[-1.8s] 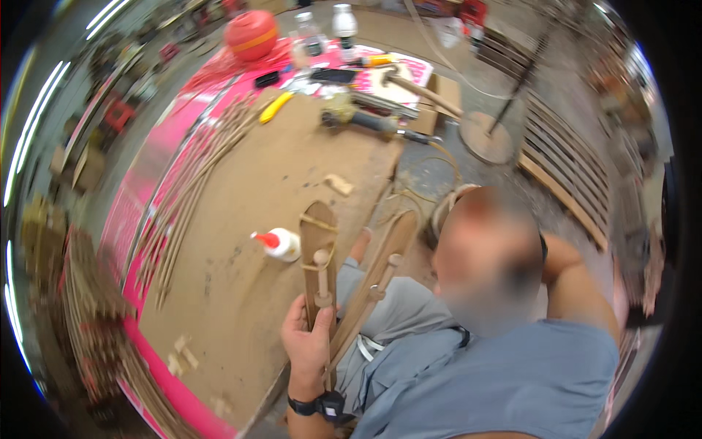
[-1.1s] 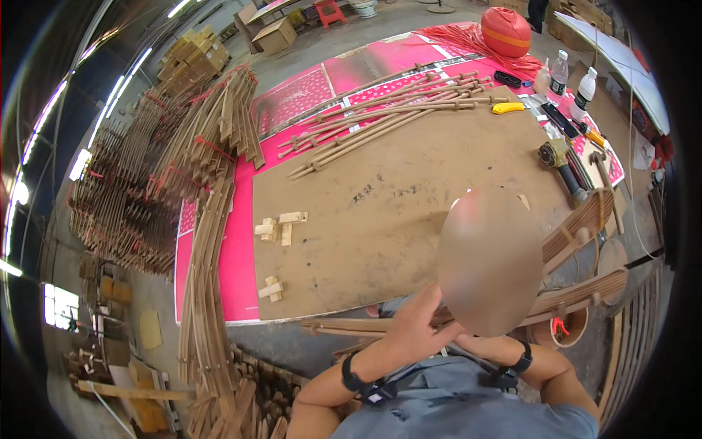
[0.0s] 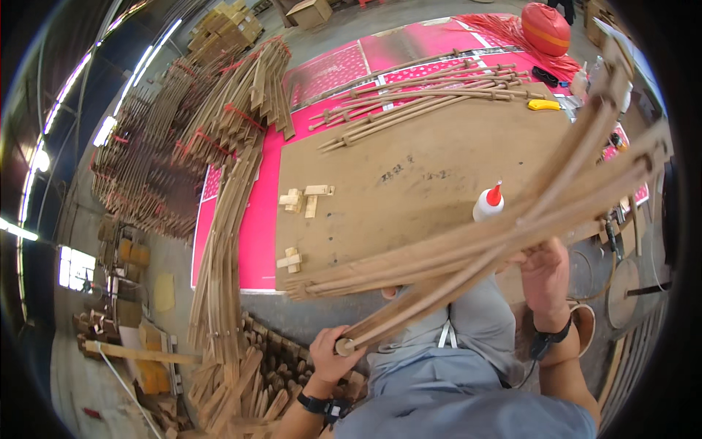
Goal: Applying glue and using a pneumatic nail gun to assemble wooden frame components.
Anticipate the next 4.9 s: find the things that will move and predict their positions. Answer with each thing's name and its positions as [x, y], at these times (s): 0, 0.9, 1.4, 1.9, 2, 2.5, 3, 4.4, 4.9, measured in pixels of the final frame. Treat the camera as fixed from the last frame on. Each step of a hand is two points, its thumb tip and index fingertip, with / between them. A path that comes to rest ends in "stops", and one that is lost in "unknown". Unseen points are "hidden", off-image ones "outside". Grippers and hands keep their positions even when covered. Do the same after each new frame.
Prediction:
crossed wooden slat assembly with rods: [483, 252] [198, 263] [207, 250] [211, 247] [211, 249] [206, 251] [209, 254] stops
left hand: [362, 345]/[346, 328] [214, 353]/[205, 354] [213, 342]/[206, 342] [214, 337]/[206, 339] [214, 338]/[207, 339] [215, 336]/[206, 339] [214, 343]/[206, 341] [203, 350]/[195, 347] [346, 294]/[347, 288]
right hand: [542, 251]/[529, 220] [415, 264]/[416, 247] [413, 265]/[414, 248] [413, 265]/[414, 248] [414, 265]/[415, 249] [418, 261]/[418, 246] [421, 260]/[420, 245] [467, 281]/[476, 267] [483, 238]/[497, 203]

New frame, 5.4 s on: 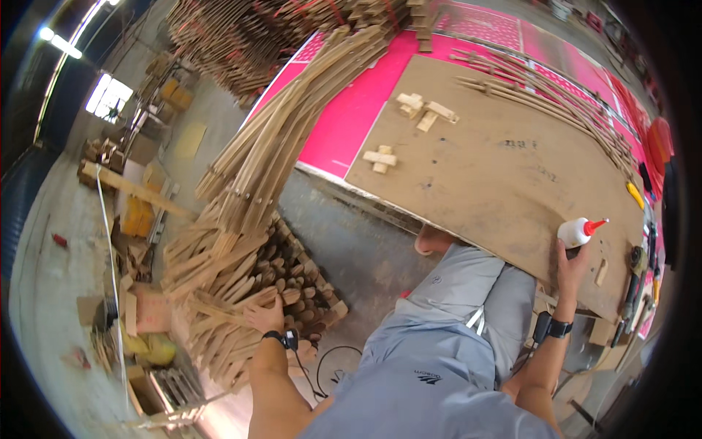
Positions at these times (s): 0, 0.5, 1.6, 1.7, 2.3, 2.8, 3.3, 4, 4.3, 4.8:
white glue bottle with red nozzle: [577, 232] [577, 229] [563, 242] [566, 247] [559, 255] [563, 258] [564, 253] [557, 250] [561, 253] [563, 255]
crossed pair of flat wooden slats: hidden [229, 315] [158, 162] [200, 145] [483, 133] [532, 138] [538, 152] [547, 200] [544, 214] [528, 199]
left hand: [276, 298]/[253, 298] [259, 316]/[256, 324] [195, 155]/[178, 145] [252, 117]/[232, 102] [577, 162]/[572, 148] [595, 184]/[593, 186] [521, 154]/[527, 128] [514, 194]/[529, 160] [511, 214]/[526, 179] [530, 228]/[540, 190]
right hand: [561, 242]/[579, 229] [564, 237]/[585, 224] [538, 254]/[556, 236] [538, 256]/[556, 238] [532, 264]/[550, 244] [528, 268]/[547, 252] [528, 265]/[545, 245] [524, 261]/[542, 240] [526, 263]/[544, 242] [531, 268]/[549, 251]

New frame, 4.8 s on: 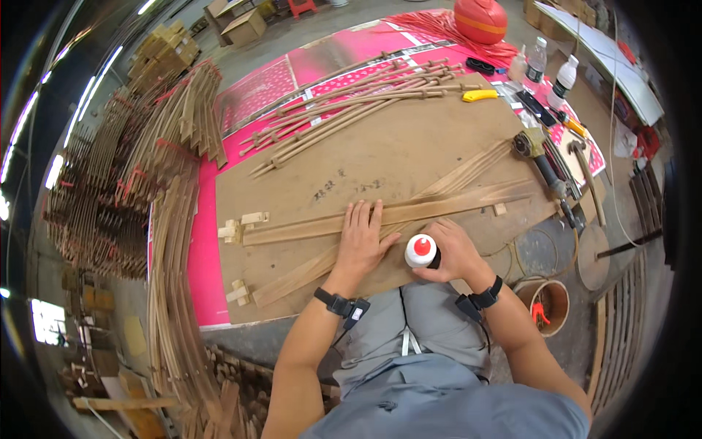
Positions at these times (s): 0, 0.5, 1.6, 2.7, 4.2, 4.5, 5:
white glue bottle with red nozzle: [422, 251] [423, 250] [420, 249] [424, 246] [613, 121] stops
crossed pair of flat wooden slats: [373, 218] [376, 213] [398, 214] stops
thin wooden rod with collars: hidden hidden [376, 105] [382, 124] [530, 396] [554, 422] hidden
left hand: [396, 235]/[377, 201] [379, 237]/[365, 200] [344, 116]/[345, 104] [342, 144]/[338, 134] [479, 324]/[489, 320] [490, 335]/[498, 331] [499, 336]/[506, 332]
right hand: [418, 270]/[424, 242] [418, 268]/[425, 240] [415, 278]/[418, 246] [407, 273]/[415, 247] [508, 382]/[502, 376] [524, 424]/[521, 422] [537, 391]/[538, 388]

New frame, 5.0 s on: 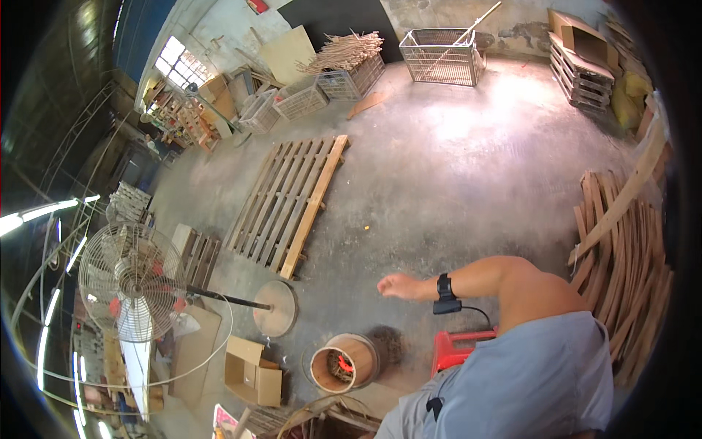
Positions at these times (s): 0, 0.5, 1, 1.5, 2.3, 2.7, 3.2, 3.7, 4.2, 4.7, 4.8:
left hand: [387, 413]/[380, 410] [384, 422]/[378, 419] outside outside outside unknown
right hand: [381, 293]/[379, 289] [394, 341]/[389, 340] [395, 366]/[392, 367] [388, 437]/outside outside outside outside outside outside outside outside

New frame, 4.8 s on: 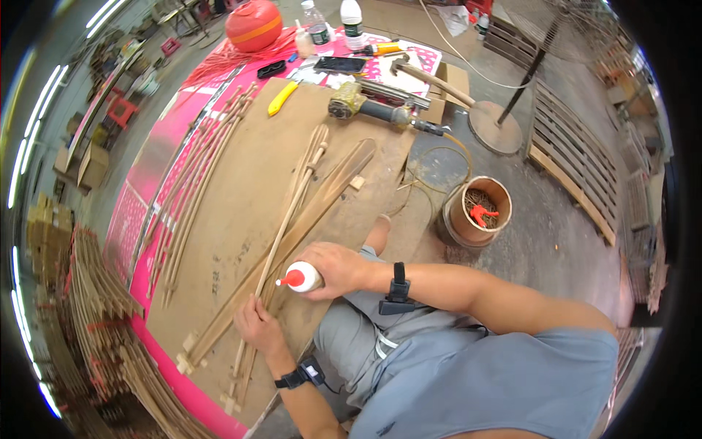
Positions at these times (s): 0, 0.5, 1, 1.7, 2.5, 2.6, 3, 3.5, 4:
thin wooden rod with collars: [270, 259] [266, 256] [267, 255] [263, 256] [264, 259] [253, 242] [238, 217] [234, 211] [234, 211]
left hand: [259, 301]/[254, 297] [254, 299]/[248, 296] [254, 298]/[248, 295] [251, 298]/[245, 296] [253, 296]/[246, 293] [238, 285]/[233, 282] [226, 228]/[223, 229] [197, 224]/[192, 222] [188, 235]/[184, 234]

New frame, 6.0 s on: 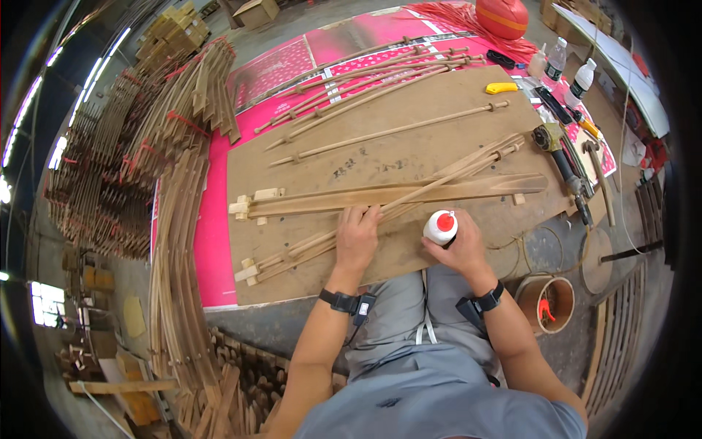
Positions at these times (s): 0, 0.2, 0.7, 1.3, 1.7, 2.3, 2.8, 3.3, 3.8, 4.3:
white glue bottle with red nozzle: [441, 227] [440, 228] [443, 226] [433, 227] [430, 226] [426, 232] [534, 177] [532, 172] [529, 162] [528, 159]
thin wooden rod with collars: [384, 209] [384, 208] [389, 207] [400, 190] [399, 190] [398, 193] [401, 193] [403, 189] [401, 190] [399, 192]
left hand: [380, 218]/[378, 208] [377, 218]/[375, 209] [374, 219]/[373, 211] [356, 214]/[353, 207] stops
right hand: [425, 240]/[442, 213] [426, 240]/[442, 214] [425, 240]/[440, 215] [432, 250]/[455, 216] [457, 234]/[415, 258] [443, 221]/[414, 228] [521, 181]/[535, 168] [516, 174]/[535, 163] [515, 164]/[531, 155] [514, 160]/[531, 153]

